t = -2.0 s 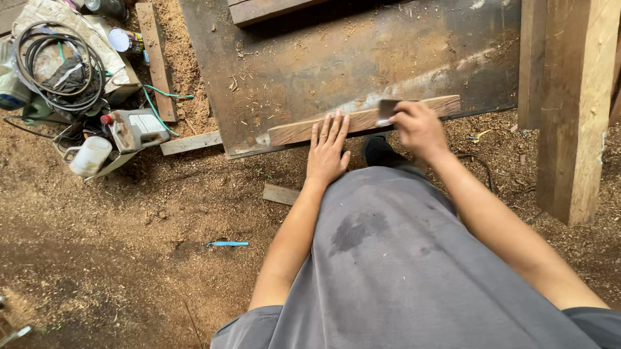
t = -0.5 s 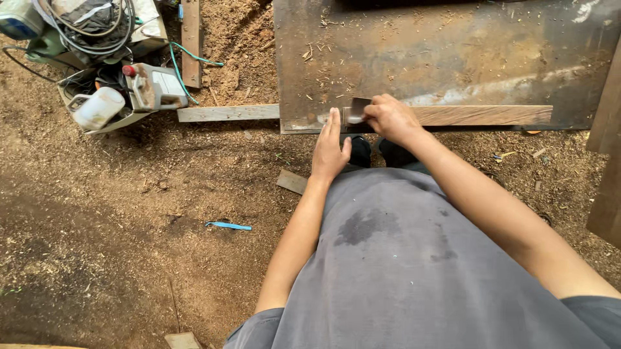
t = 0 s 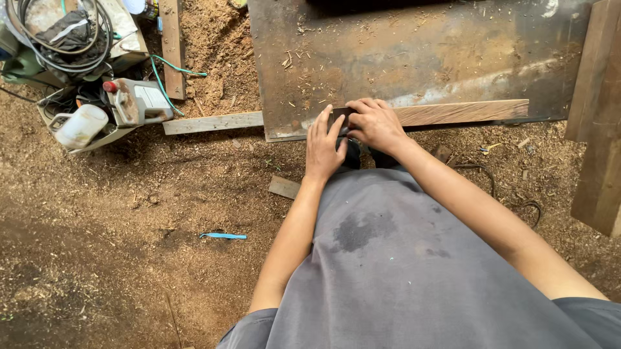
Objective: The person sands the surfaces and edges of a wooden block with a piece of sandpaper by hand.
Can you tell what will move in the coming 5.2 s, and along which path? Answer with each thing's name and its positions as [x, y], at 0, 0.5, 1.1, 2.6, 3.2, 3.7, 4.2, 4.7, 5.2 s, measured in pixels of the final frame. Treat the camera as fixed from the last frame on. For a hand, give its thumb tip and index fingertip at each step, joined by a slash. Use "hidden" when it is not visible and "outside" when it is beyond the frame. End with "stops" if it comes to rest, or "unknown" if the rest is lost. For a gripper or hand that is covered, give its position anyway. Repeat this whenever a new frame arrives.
long brown wooden block: [422, 114] [427, 115] [427, 114] [406, 110] [395, 107] [394, 101] [393, 100] [389, 105] [414, 98]
dark piece of sandpaper: [342, 118] [373, 117] [408, 113] [431, 107] [448, 105] [456, 91] [447, 89] [465, 91] [543, 71]
left hand: [344, 140]/[341, 114] [362, 143]/[361, 104] [363, 146]/[366, 107] [401, 140]/[406, 102] [420, 117]/[420, 90] [424, 106]/[419, 82] [424, 104]/[425, 70] [436, 101]/[453, 66] [456, 106]/[472, 75]
right hand: [351, 134]/[351, 122] [377, 133]/[376, 101] [409, 130]/[407, 97] [435, 123]/[431, 92] [452, 118]/[449, 86] [458, 111]/[457, 74] [450, 107]/[447, 69] [468, 110]/[469, 72] [530, 101]/[543, 50]

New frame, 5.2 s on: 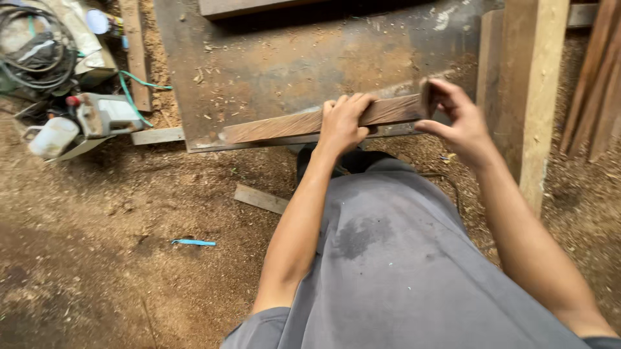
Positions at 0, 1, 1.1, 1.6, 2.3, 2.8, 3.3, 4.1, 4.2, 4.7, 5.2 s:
long brown wooden block: [325, 120] [271, 128] [273, 138] [275, 150] [273, 153] [280, 155] [294, 175] [319, 164] [322, 127] [306, 171] [303, 144]
dark piece of sandpaper: [426, 100] [290, 135] [290, 146] [285, 157] [278, 164] [302, 130] [292, 152] [318, 106] [300, 164] [294, 118] [280, 188]
left hand: [366, 129]/[374, 101] [319, 139]/[292, 104] [315, 148]/[292, 110] [305, 163]/[287, 125] [312, 166]/[294, 123] [319, 162]/[272, 111] [310, 220]/[320, 104] [345, 189]/[300, 88] [334, 181]/[301, 96] [332, 198]/[281, 102] [324, 188]/[280, 101]
right hand: [415, 126]/[429, 81] [304, 178]/[274, 95] [303, 187]/[271, 103] [291, 200]/[266, 112] [290, 205]/[265, 121] [291, 171]/[286, 105] [286, 191]/[284, 116] [312, 147]/[299, 130] [305, 170]/[285, 160] [287, 149]/[273, 136] [281, 192]/[254, 185]

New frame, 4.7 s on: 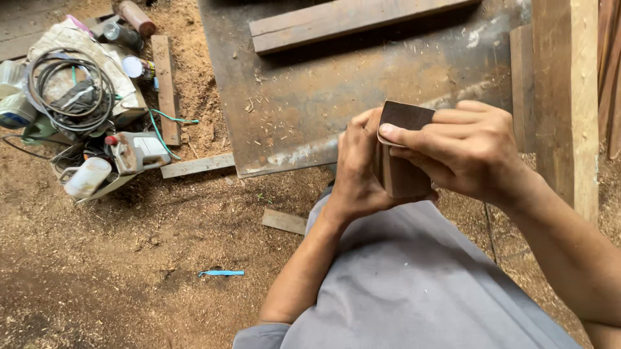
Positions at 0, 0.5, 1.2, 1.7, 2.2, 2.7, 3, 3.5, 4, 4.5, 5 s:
long brown wooden block: [404, 173] [399, 147] [401, 141] [400, 167] [394, 156] [401, 140] [406, 146] [406, 167] [413, 172] [415, 144] [410, 167]
dark piece of sandpaper: [404, 122] [393, 188] [402, 176] [413, 130] [413, 143] [387, 175] [388, 186] [402, 141] [419, 129] [401, 184] [425, 111]
left hand: [426, 197]/[381, 110] [416, 189]/[383, 109] [417, 189]/[384, 108] [420, 191]/[390, 105] [416, 195]/[385, 110] [413, 189]/[391, 108] [418, 187]/[396, 111] [420, 195]/[401, 112] [429, 189]/[405, 110] [419, 201]/[408, 110] [422, 196]/[402, 106]
right hand: [395, 151]/[383, 140] [389, 193]/[370, 187] [398, 194]/[383, 187] [403, 162]/[395, 151] [397, 171]/[388, 164] [395, 185]/[395, 183] [391, 191]/[397, 194] [400, 163]/[406, 166] [417, 171]/[423, 168] [405, 190]/[413, 193] [421, 148]/[430, 135]

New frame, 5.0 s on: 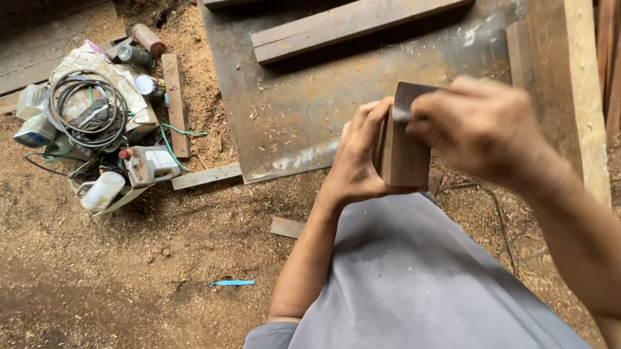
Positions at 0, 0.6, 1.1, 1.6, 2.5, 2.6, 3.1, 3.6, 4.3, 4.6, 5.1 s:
long brown wooden block: [404, 157] [405, 158] [403, 159] [407, 143] [392, 144] [398, 149] [381, 154] [395, 156] [394, 150] [400, 128] [394, 142]
dark piece of sandpaper: [413, 101] [412, 101] [408, 99] [456, 107] [434, 110] [433, 109] [389, 136] [390, 161] [377, 155] [379, 147] [394, 117]
left hand: [417, 186]/[393, 99] [424, 183]/[391, 98] [422, 189]/[395, 103] [404, 180]/[398, 123] [407, 171]/[384, 120] [409, 177]/[392, 125] [408, 173]/[382, 127] [406, 169]/[384, 129] [406, 169]/[387, 127] [405, 158]/[385, 122] [407, 158]/[377, 105]
right hand: [411, 136]/[419, 124] [407, 140]/[408, 134] [402, 146]/[403, 136] [477, 111]/[461, 98] [450, 122]/[415, 89] [444, 116]/[411, 92] [400, 150]/[380, 133] [396, 189]/[375, 152] [396, 180]/[374, 158] [391, 169]/[376, 154] [390, 142]/[387, 132]

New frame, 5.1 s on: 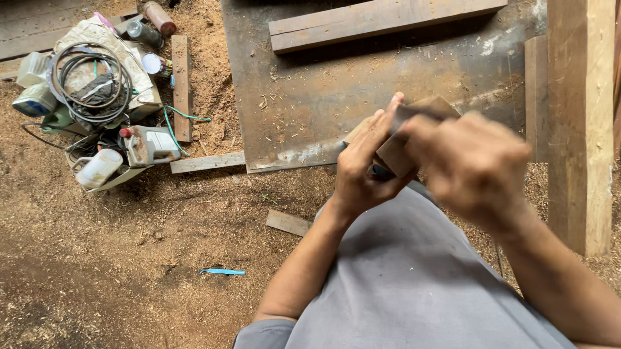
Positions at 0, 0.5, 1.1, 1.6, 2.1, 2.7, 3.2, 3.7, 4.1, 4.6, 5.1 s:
long brown wooden block: [406, 143] [425, 122] [424, 136] [401, 140] [395, 142] [397, 155] [400, 157] [404, 143] [396, 160] [398, 162] [426, 111]
dark piece of sandpaper: [409, 118] [387, 141] [398, 157] [409, 155] [436, 111] [425, 112] [425, 108] [403, 141] [416, 121] [419, 114] [406, 155]
left hand: [416, 161]/[392, 104] [416, 168]/[404, 105] [427, 184]/[418, 105] [414, 185]/[397, 105] [411, 183]/[396, 98] [414, 186]/[405, 99] [413, 184]/[406, 97] [420, 183]/[409, 101] [414, 181]/[404, 99] [416, 172]/[401, 97] [423, 169]/[411, 91]
right hand: [403, 144]/[400, 133] [387, 170]/[379, 150] [402, 177]/[394, 156] [402, 163]/[402, 147] [414, 146]/[423, 131] [413, 148]/[405, 133] [420, 144]/[408, 136] [401, 175]/[396, 172] [416, 151]/[411, 147] [415, 155]/[406, 155] [381, 196]/[399, 176]

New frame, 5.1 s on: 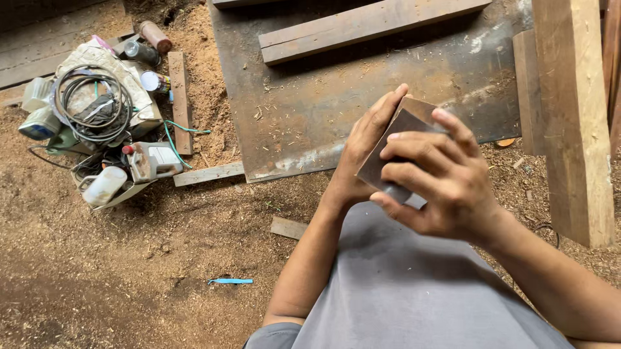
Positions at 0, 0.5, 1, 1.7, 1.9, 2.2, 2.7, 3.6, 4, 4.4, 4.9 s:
long brown wooden block: [413, 111] [415, 122] [388, 164] [410, 107] [389, 148] [397, 146] [389, 166] [420, 105] stops
dark piece of sandpaper: [396, 155] [382, 172] [408, 131] [406, 160] [405, 129] [402, 137] [405, 134] [394, 149] [394, 144] stops
left hand: [415, 167]/[397, 92] [402, 145]/[400, 96] [412, 173]/[393, 97] [422, 171]/[397, 87] [426, 161]/[394, 86] [423, 175]/[397, 91] [419, 175]/[398, 101] [418, 177]/[399, 98] [418, 176]/[397, 97] [416, 172]/[398, 94] [420, 187]/[402, 94]
right hand: [373, 196]/[390, 175] [382, 209]/[380, 183] [390, 187]/[397, 163] [417, 203]/[414, 176] [411, 177]/[414, 148] [406, 178]/[415, 154] [397, 190]/[407, 167] [394, 200]/[374, 161] [398, 210]/[377, 194] [395, 205]/[374, 191] [394, 199]/[382, 160]

